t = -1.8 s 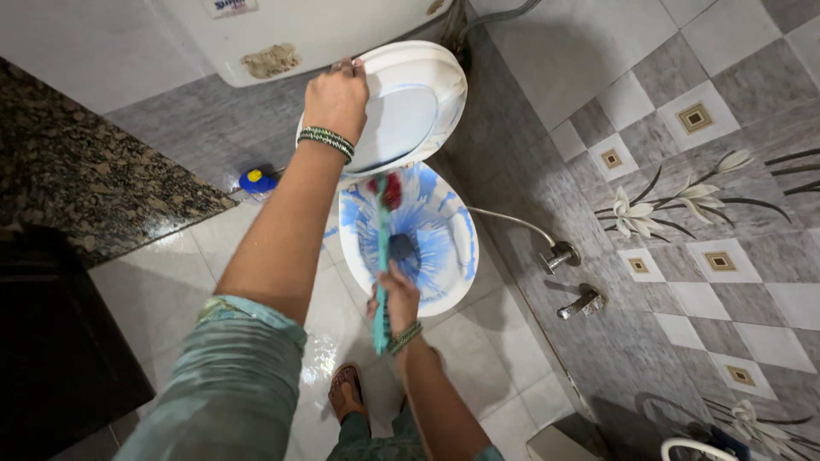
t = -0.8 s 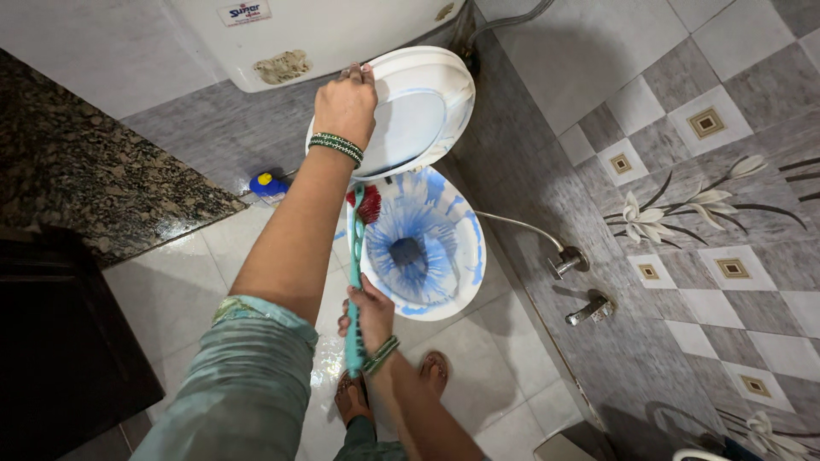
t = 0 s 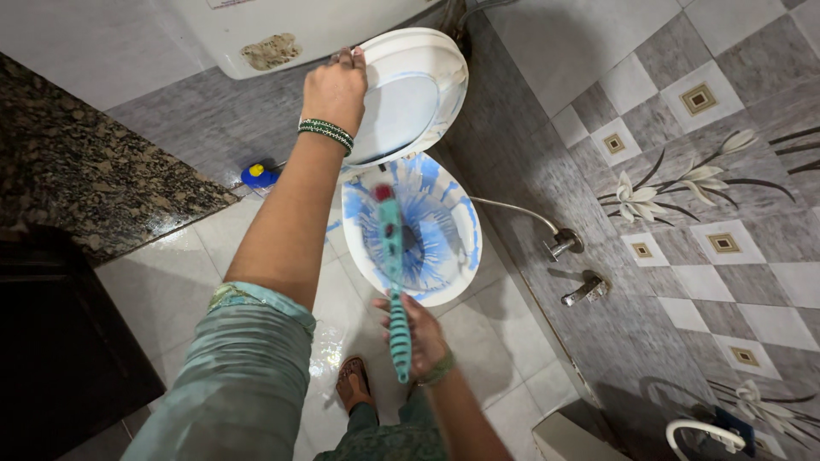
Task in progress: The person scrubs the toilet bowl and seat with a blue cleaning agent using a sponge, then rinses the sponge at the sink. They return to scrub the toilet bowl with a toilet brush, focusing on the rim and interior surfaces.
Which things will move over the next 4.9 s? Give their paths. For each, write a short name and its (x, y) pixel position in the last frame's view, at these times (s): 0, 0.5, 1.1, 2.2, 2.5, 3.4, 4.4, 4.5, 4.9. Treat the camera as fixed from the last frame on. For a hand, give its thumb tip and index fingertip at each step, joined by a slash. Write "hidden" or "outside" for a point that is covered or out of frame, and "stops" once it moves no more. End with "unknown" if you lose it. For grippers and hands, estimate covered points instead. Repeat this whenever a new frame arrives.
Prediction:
teal toilet brush with red bristles: (395, 275) (449, 244) (445, 247) (398, 241) (406, 233) (396, 238) (401, 244) (415, 240) (391, 246)
left hand: (349, 77)/(356, 48) (368, 77)/(369, 45) (376, 71)/(371, 44) (372, 77)/(367, 46) (363, 75)/(357, 47) (339, 75)/(340, 47) (364, 77)/(362, 47) (353, 79)/(358, 47) (366, 72)/(365, 42)
right hand: (406, 298)/(391, 300) (444, 279)/(457, 254) (448, 280)/(451, 261) (405, 258)/(409, 242) (405, 260)/(408, 244) (402, 258)/(405, 243) (407, 259)/(411, 244) (413, 261)/(416, 243) (398, 265)/(402, 251)

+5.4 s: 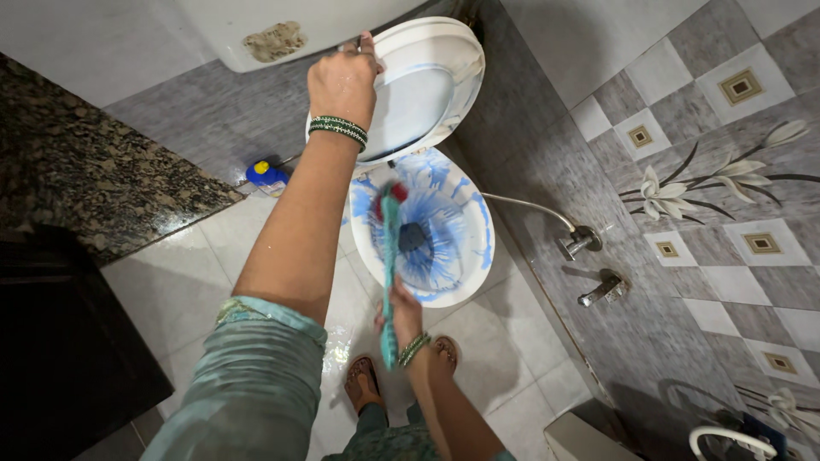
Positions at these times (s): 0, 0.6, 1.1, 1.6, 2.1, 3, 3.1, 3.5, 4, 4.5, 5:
teal toilet brush with red bristles: (389, 269) (352, 281) (360, 264) (363, 276) (404, 261) (447, 279) (444, 275) (402, 281) (399, 291) (398, 331) (395, 350)
left hand: (369, 65)/(367, 39) (351, 69)/(351, 46) (332, 66)/(332, 44) (346, 74)/(338, 50) (356, 71)/(349, 58) (343, 122)/(330, 63) (331, 147)/(314, 90) (277, 305)/(260, 277) (267, 338)/(251, 313) (278, 329)/(267, 309) (278, 339)/(268, 319)
right hand: (391, 294)/(395, 279) (358, 302)/(361, 286) (360, 293)/(367, 276) (379, 311)/(376, 289) (433, 290)/(422, 266) (478, 315)/(462, 293) (472, 306)/(455, 282) (428, 330)/(421, 303) (429, 344)/(421, 312) (431, 393)/(424, 358) (409, 393)/(407, 387)

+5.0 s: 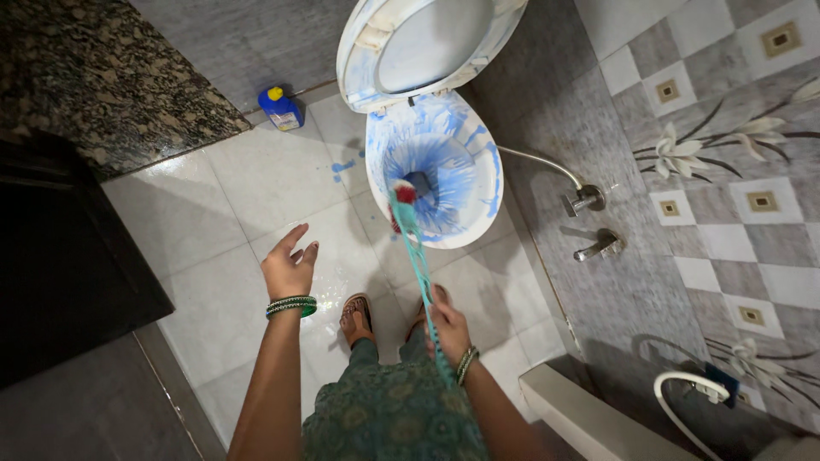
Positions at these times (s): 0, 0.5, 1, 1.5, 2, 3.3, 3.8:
teal toilet brush with red bristles: (420, 269) (387, 255) (412, 278) (469, 292) (496, 295) (494, 300) (488, 280)
left hand: (316, 244)/(306, 224) (304, 260)/(293, 243) (306, 283)/(293, 267) (309, 292)/(296, 274) (312, 296)/(300, 278) (318, 302)/(305, 286) (317, 320)/(298, 306)
right hand: (433, 307)/(428, 303) (395, 289)/(397, 272) (420, 315)/(420, 287) (478, 330)/(480, 305) (511, 353)/(513, 315) (522, 336)/(512, 311) (518, 305)/(513, 289)

